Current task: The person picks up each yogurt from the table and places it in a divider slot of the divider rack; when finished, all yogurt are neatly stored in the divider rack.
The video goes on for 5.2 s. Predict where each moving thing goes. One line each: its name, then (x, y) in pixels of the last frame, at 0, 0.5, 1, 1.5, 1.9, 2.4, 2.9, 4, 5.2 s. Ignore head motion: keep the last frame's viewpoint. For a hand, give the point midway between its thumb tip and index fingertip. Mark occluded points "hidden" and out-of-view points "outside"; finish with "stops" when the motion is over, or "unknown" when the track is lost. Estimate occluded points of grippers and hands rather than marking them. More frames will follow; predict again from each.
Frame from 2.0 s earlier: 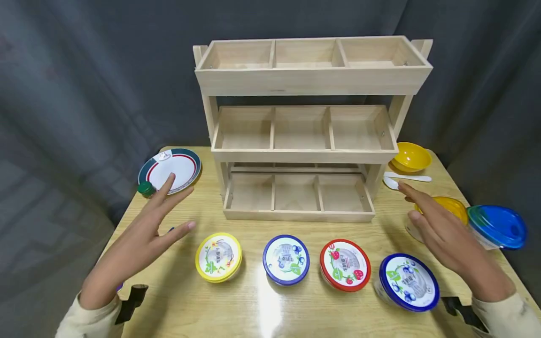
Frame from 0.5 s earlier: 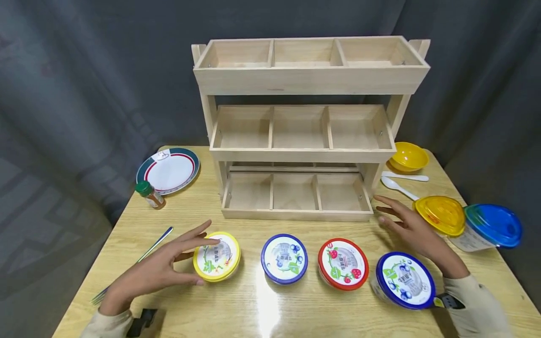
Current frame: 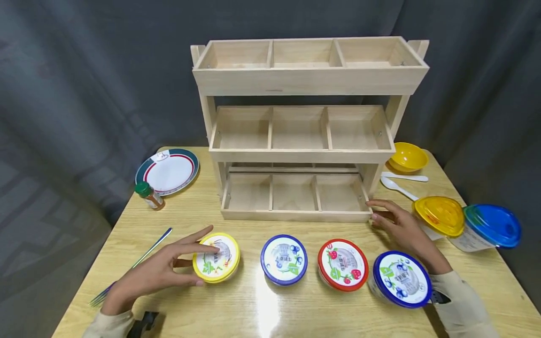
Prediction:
yellow-lidded yogurt cup: (216, 258) (217, 257) (219, 256) (221, 256) (219, 251) (222, 241) (228, 223) (228, 169) (241, 140)
left hand: (211, 270) (213, 269) (215, 268) (216, 268) (213, 264) (214, 256) (219, 240) (219, 187) (235, 158)

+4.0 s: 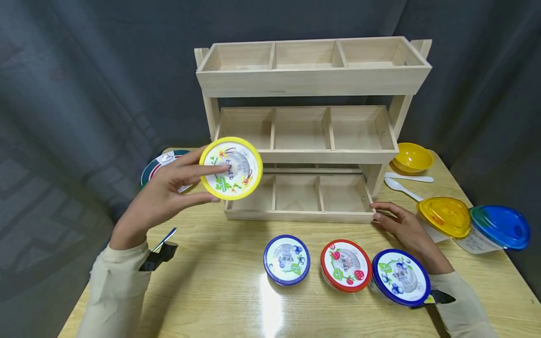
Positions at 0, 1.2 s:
yellow-lidded yogurt cup: (231, 169) (243, 141)
left hand: (222, 187) (237, 158)

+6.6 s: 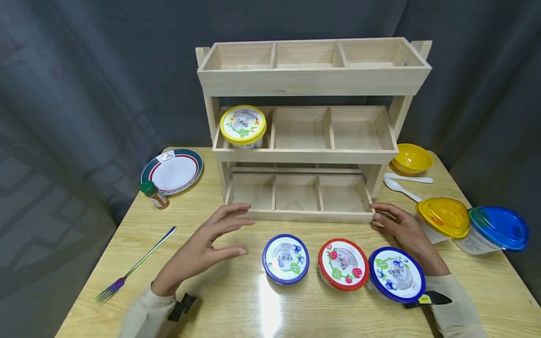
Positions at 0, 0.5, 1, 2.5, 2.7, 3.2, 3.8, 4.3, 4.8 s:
blue-lidded blueberry yogurt cup: (286, 259) (286, 259) (286, 259) (286, 256) (290, 252) (296, 240) (303, 222) (311, 205) (315, 190)
left hand: (251, 240) (272, 263) (279, 274) (281, 270) (283, 266) (288, 257) (293, 241) (299, 223) (304, 210)

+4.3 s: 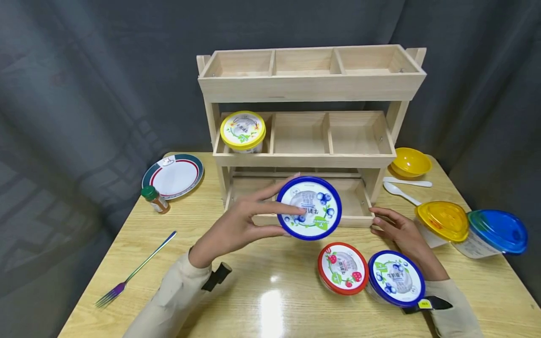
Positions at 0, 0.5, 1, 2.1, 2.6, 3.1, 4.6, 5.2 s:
blue-lidded blueberry yogurt cup: (309, 208) (313, 193) (310, 172) (303, 135) stops
left hand: (298, 226) (303, 213) (302, 192) (301, 154) (301, 148) (301, 142) (301, 150) (302, 181)

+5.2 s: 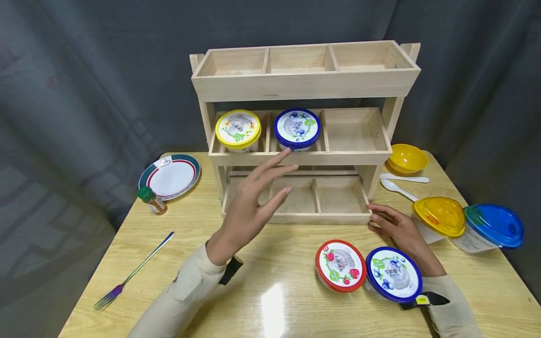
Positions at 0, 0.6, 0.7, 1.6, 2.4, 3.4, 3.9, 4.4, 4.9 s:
red-lidded strawberry yogurt cup: (341, 266) (341, 266) (341, 266) (341, 266) (341, 266) (303, 245) (277, 229) (257, 204) (251, 192)
left hand: (297, 179) (321, 228) (323, 235) (336, 276) (339, 279) (298, 260) (271, 244) (251, 217) (246, 204)

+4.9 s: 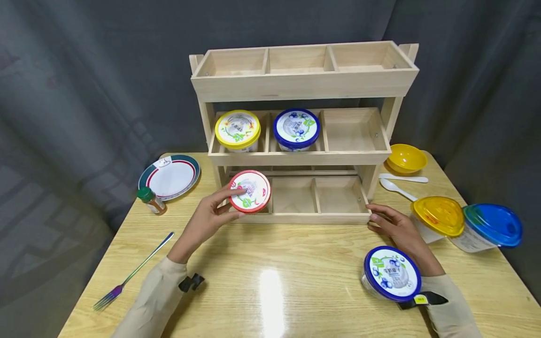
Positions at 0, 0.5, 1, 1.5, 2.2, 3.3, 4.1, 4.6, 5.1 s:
red-lidded strawberry yogurt cup: (250, 192) (245, 188) (248, 192) (240, 194) stops
left hand: (245, 204) (243, 199) (244, 200) (234, 200) (219, 202) (229, 215) stops
right hand: (375, 211) (375, 210) (374, 210) (374, 211) (379, 212) (415, 252) (409, 282) (407, 287) (416, 278)

